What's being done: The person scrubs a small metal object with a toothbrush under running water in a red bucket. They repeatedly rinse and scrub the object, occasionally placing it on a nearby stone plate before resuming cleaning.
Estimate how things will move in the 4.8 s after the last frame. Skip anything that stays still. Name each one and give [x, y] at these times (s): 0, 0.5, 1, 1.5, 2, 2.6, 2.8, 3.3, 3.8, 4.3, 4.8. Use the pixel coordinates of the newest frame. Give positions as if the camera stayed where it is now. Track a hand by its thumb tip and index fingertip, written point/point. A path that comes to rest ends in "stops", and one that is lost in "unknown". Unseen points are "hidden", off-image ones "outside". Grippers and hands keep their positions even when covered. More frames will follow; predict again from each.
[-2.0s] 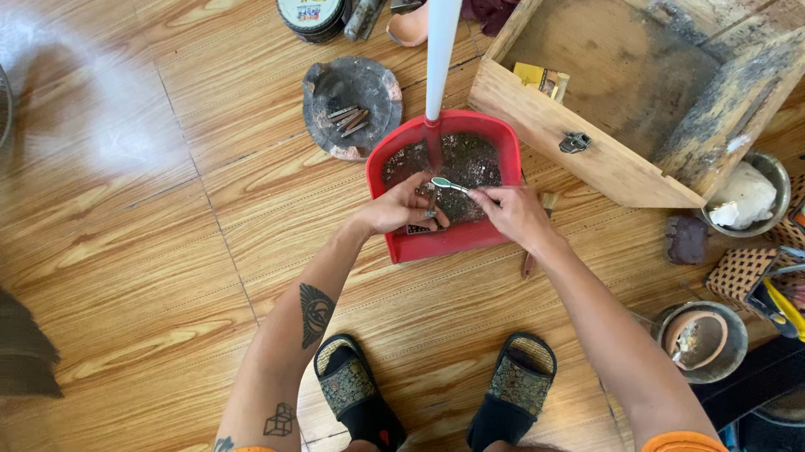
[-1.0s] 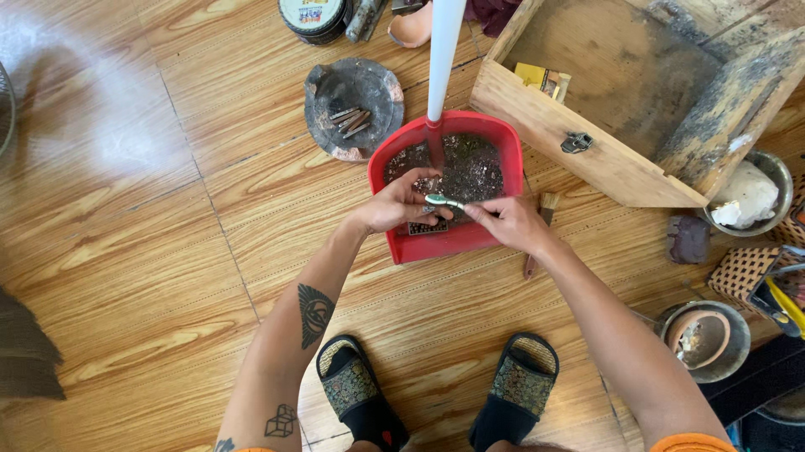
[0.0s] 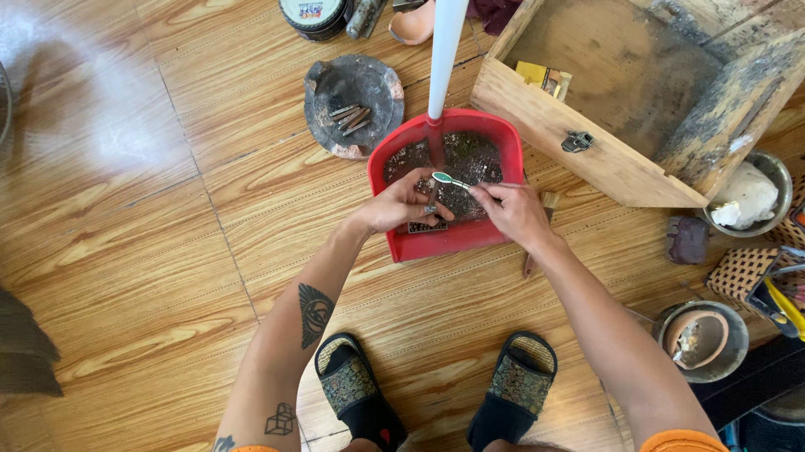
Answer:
green and white toothbrush: [472, 188] [474, 188] [464, 205] [472, 189] [472, 186] [464, 199] [467, 196] [466, 199] [460, 205] [466, 202] [470, 214]
small rusty metal punch: [431, 195] [428, 195] [430, 192] [425, 188] [432, 194] [434, 186] [433, 199] [433, 198] [433, 196] [426, 194] [339, 118]
left hand: [430, 212]/[444, 175] [425, 211]/[439, 175] [427, 214]/[441, 178] [428, 204]/[435, 167] [431, 211]/[441, 175] [431, 206]/[438, 174] [435, 219]/[444, 185] [435, 215]/[444, 183] [436, 209]/[445, 183] [424, 203]/[432, 177] [352, 142]/[339, 102]
right hand: [475, 194]/[474, 193] [475, 198]/[475, 211] [470, 210]/[468, 218] [474, 191]/[473, 197] [474, 194]/[471, 196] [469, 201]/[470, 203] [469, 197]/[480, 225] [470, 210]/[484, 236] [462, 210]/[477, 237] [469, 208]/[472, 201] [472, 218]/[468, 213]

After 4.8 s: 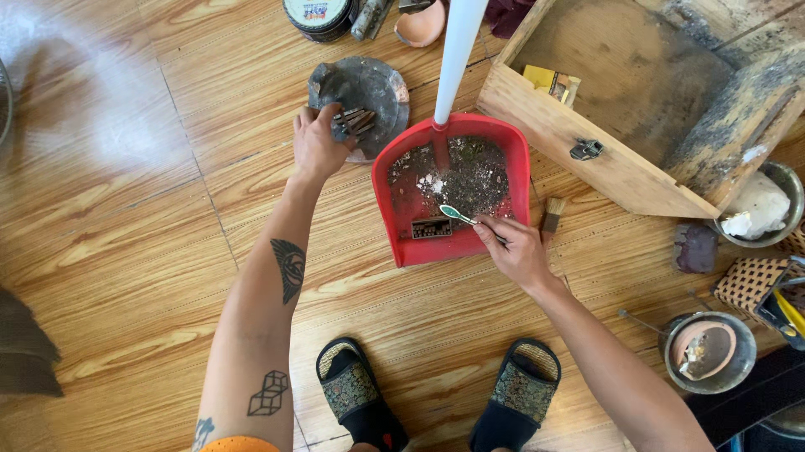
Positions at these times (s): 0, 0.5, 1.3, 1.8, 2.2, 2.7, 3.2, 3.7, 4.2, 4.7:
green and white toothbrush: [474, 222] [484, 221] [494, 218] [493, 219] [492, 204] [493, 200] [480, 209] stops
left hand: [355, 146]/[342, 105] [367, 121]/[324, 119] [441, 234]/[440, 224] [440, 230]/[438, 226] [447, 204]/[446, 203] [454, 239]/[456, 190] [438, 219]/[426, 186] [434, 221]/[422, 197] [435, 219]/[425, 194] [436, 214]/[425, 191]
right hand: [477, 226]/[473, 221] [487, 226]/[483, 222] [497, 228]/[492, 228] [496, 228]/[490, 238] [465, 221]/[468, 208] [457, 215]/[460, 210] [489, 211]/[484, 219] [482, 214]/[476, 209] stops

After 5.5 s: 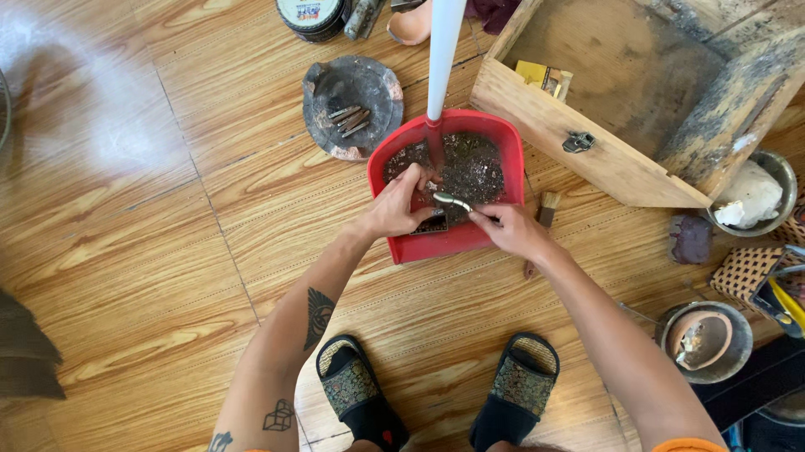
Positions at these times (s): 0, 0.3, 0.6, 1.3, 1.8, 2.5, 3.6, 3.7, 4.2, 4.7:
green and white toothbrush: [470, 210] [473, 203] [473, 200] [472, 202] [471, 206] [469, 200] [452, 198] [458, 191] [460, 196] [454, 200]
small rusty metal punch: [438, 196] [439, 196] [441, 198] [438, 194] [438, 196] [431, 184] [426, 181] [428, 175] [435, 181] [435, 179]
left hand: [434, 213]/[421, 190] [434, 212]/[419, 189] [434, 213]/[419, 188] [437, 211]/[420, 187] [436, 215]/[421, 193] [436, 195]/[419, 185] [429, 178]/[425, 182] [428, 177]/[424, 182] [434, 182]/[426, 185] [432, 182]/[426, 188]
right hand: [474, 216]/[470, 214] [477, 213]/[471, 211] [475, 210]/[469, 209] [477, 206]/[473, 204] [479, 208]/[470, 206] [472, 205]/[467, 219] [457, 203]/[456, 217] [458, 200]/[457, 214] [465, 206]/[463, 225] [458, 210]/[454, 220]

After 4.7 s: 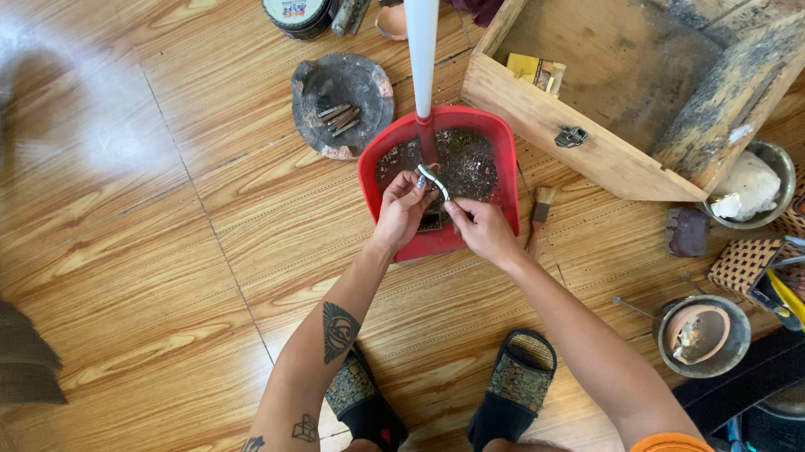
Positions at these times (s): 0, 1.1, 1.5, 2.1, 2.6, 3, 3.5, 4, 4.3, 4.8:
green and white toothbrush: [447, 197] [445, 196] [447, 190] [457, 185] [454, 186] [443, 197] [457, 189] [445, 191] [442, 193] [441, 203]
left hand: [424, 180]/[418, 185] [422, 180]/[415, 174] [413, 170]/[417, 163] [420, 178]/[419, 173] stops
right hand: [450, 207]/[447, 217] [450, 200]/[450, 220] [447, 198]/[442, 204] [457, 196]/[451, 201] [450, 200]/[448, 215] [448, 199]/[446, 219] [456, 196]/[452, 215] [447, 204]/[441, 214] [443, 204]/[436, 211] [448, 206]/[444, 224]

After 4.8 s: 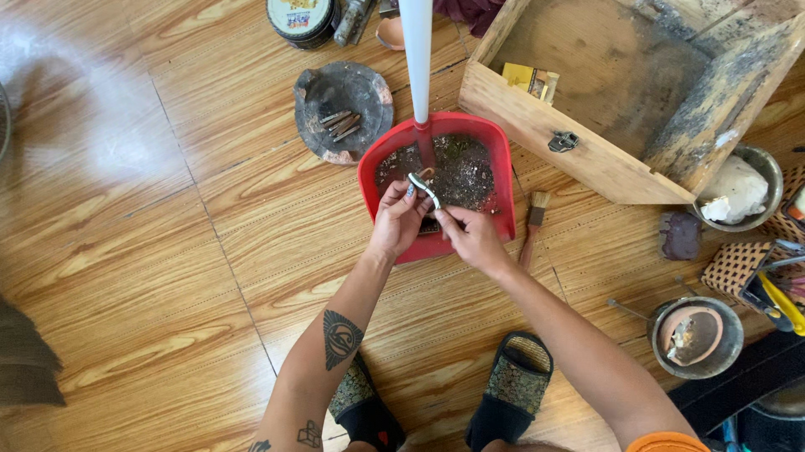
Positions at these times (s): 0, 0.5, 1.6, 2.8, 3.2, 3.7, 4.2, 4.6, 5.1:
green and white toothbrush: [438, 207] [449, 194] [453, 194] [454, 192] [450, 202] [458, 193] [449, 201] stops
right hand: [444, 210]/[440, 228] [448, 203]/[446, 206] [451, 205]/[446, 212] [451, 200]/[450, 223] [452, 208]/[446, 222] [454, 204]/[451, 221] [447, 213]/[442, 231] [452, 203]/[450, 229] [446, 208]/[441, 223]

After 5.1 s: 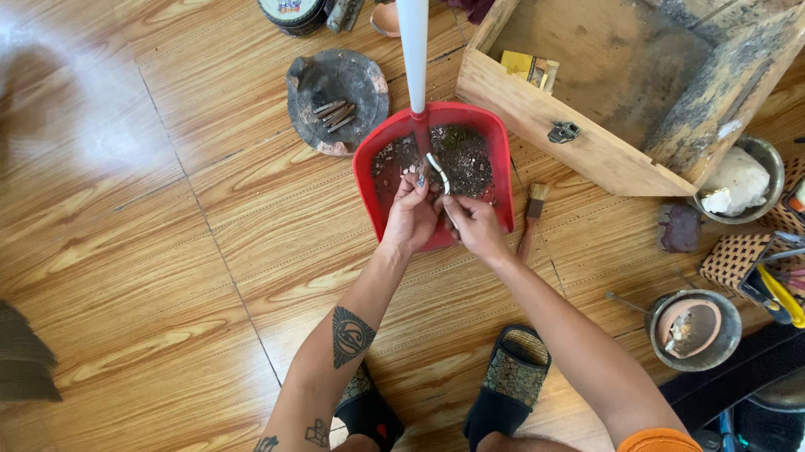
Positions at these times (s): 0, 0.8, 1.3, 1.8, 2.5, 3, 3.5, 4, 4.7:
green and white toothbrush: [447, 190] [450, 190] [446, 189] [452, 189] [474, 187] [471, 197] [457, 208] [468, 186] [457, 195]
small rusty metal punch: [424, 169] [423, 168] [421, 169] [425, 170] [434, 197] [365, 177] [331, 112] hidden hidden
left hand: [425, 176]/[421, 182] [423, 174]/[421, 181] [421, 175]/[420, 180] [421, 180]/[417, 183] [451, 217]/[443, 184] [359, 187]/[371, 175] [321, 125]/[326, 117] [379, 204]/[382, 192] [437, 222]/[432, 218]
right hand: [442, 201]/[438, 216] [447, 200]/[446, 194] [443, 199]/[441, 205] [447, 200]/[443, 214] [442, 196]/[448, 195] [444, 211]/[447, 203] [433, 224]/[435, 216] [464, 209]/[469, 189] [462, 217]/[465, 202]

